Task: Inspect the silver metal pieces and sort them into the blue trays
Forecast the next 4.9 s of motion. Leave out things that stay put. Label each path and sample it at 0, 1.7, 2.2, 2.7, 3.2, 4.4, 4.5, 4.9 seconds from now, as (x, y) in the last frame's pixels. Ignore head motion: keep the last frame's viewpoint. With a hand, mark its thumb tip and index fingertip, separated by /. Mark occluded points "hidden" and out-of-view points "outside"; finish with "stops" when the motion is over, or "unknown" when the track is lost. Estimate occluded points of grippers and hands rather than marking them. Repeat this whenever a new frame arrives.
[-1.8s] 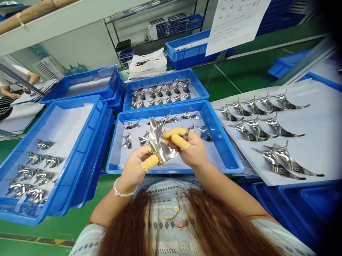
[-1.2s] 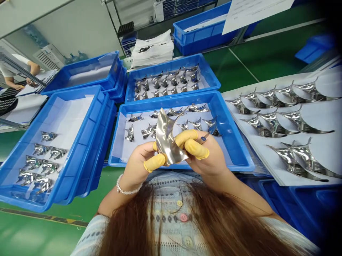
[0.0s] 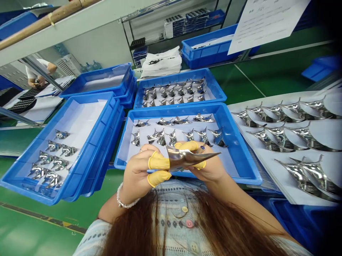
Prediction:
silver curved metal piece: (186, 157) (70, 141) (75, 137) stops
silver curved metal piece: (136, 139) (136, 139) (136, 139) (147, 138) (179, 157) (182, 164) stops
thin blue-tipped pen tool: (202, 148) (186, 167) (189, 165) (190, 161) (199, 165) hidden hidden (220, 156)
left hand: (173, 176)/(172, 173) (75, 131)/(72, 127) (139, 135)/(136, 133) (146, 135)/(147, 135) (166, 163)/(169, 153) (175, 184)/(166, 179) (175, 184)/(166, 178) (177, 181)/(169, 177)
right hand: (185, 164)/(180, 161) (181, 167)/(176, 166) (180, 163)/(175, 163) (181, 159)/(177, 161) (180, 167)/(176, 169) (184, 174)/(181, 173) (186, 171)/(181, 168) (194, 152)/(190, 159)

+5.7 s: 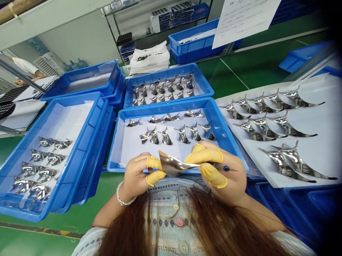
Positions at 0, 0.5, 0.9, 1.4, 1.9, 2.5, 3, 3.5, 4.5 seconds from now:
silver curved metal piece: (174, 165) (164, 157) (166, 157) (171, 152) (177, 147) (167, 155) (173, 157) (162, 179) (205, 147)
thin blue-tipped pen tool: (224, 168) (198, 160) (196, 162) (192, 151) (175, 182) (191, 162) (197, 160) (211, 189) (221, 150)
left hand: (166, 175)/(162, 174) (158, 156)/(157, 156) (161, 152)/(160, 155) (154, 150)/(162, 153) (167, 169)/(172, 165) (156, 163)/(164, 159) (159, 167)/(161, 165) (160, 163)/(165, 167) (150, 148)/(155, 151)
right hand: (199, 167)/(186, 165) (178, 163)/(174, 172) (179, 172)/(177, 179) (181, 159)/(184, 168) (177, 153)/(177, 164) (177, 166)/(178, 173) (178, 164)/(173, 168) (180, 179)/(171, 177) (216, 150)/(217, 150)

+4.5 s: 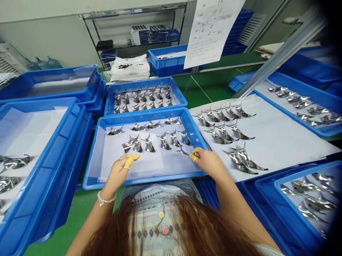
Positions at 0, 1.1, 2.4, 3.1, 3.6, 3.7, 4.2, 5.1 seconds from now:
silver curved metal piece: (184, 152) (196, 162) hidden hidden hidden hidden hidden hidden
silver curved metal piece: (185, 137) (185, 137) (154, 162) (164, 169) (164, 171) (161, 173) (157, 167) (137, 161)
thin blue-tipped pen tool: (197, 154) hidden (186, 160) (176, 190) (175, 189) (176, 185) (184, 165) (181, 166)
left hand: (134, 158)/(139, 161) (135, 168)/(138, 173) (150, 163)/(153, 170) (151, 165)/(161, 162) (152, 169)/(161, 167) (151, 170)/(160, 164) (157, 184)/(158, 182) (147, 170)/(150, 172)
right hand: (193, 155)/(194, 155) (187, 152)/(189, 149) (170, 165)/(165, 170) (177, 167)/(176, 173) (175, 163)/(174, 169) (175, 168)/(174, 173) (170, 174)/(170, 180) (163, 177)/(163, 179)

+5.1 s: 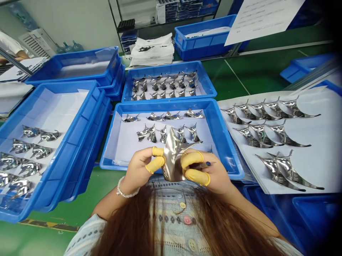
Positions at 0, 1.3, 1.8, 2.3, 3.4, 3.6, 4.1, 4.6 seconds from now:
silver curved metal piece: (174, 153) (195, 157) stops
silver curved metal piece: (193, 133) (193, 133) (196, 133) (200, 142) (193, 151) (194, 155) (194, 159) (202, 170)
thin blue-tipped pen tool: (207, 164) hidden hidden (207, 123) (210, 148) (192, 173) (217, 159) (217, 162)
left hand: (165, 162)/(166, 164) (168, 154)/(169, 153) (168, 154)/(168, 153) (189, 155)/(189, 152) (177, 161)/(178, 171) (178, 165)/(185, 173) (180, 182)/(181, 174) (180, 187)/(182, 187)
right hand: (183, 173)/(181, 175) (196, 148)/(193, 148) (188, 127)/(191, 125) (187, 125)/(182, 124) (197, 150)/(196, 160) (196, 148)/(195, 160) (195, 169)/(189, 171) (194, 174)/(188, 173)

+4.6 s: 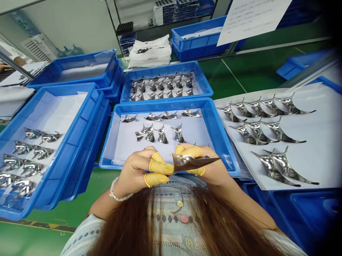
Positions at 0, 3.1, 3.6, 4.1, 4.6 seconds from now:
silver curved metal piece: (188, 163) (33, 101) (34, 125) stops
silver curved metal piece: (178, 133) (179, 133) (172, 131) (169, 142) (172, 149)
thin blue-tipped pen tool: (206, 157) hidden (181, 118) (207, 128) (190, 156)
left hand: (170, 181)/(174, 181) (43, 96)/(38, 100) (140, 118)/(142, 115) (166, 161)/(166, 160) (156, 160)/(167, 168)
right hand: (184, 168)/(181, 169) (171, 127)/(173, 124) (170, 120)/(170, 121) (182, 128)/(177, 123) (183, 149)/(181, 153)

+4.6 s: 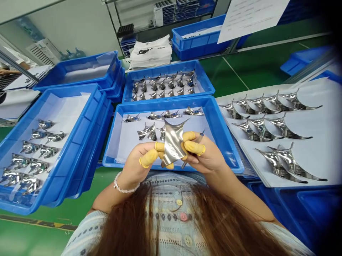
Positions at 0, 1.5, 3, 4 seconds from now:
silver curved metal piece: (174, 143) (157, 139) (40, 120) (55, 124)
silver curved metal piece: (162, 133) (162, 133) (162, 133) (167, 138)
thin blue-tipped pen tool: (192, 150) (192, 154) (172, 127) (201, 123)
left hand: (159, 153)/(169, 163) (154, 147)/(150, 145) (56, 107)/(51, 117) (163, 149)/(162, 156)
right hand: (185, 144)/(183, 149) (172, 148)/(169, 148) (168, 129)/(166, 128) (179, 125)/(173, 122)

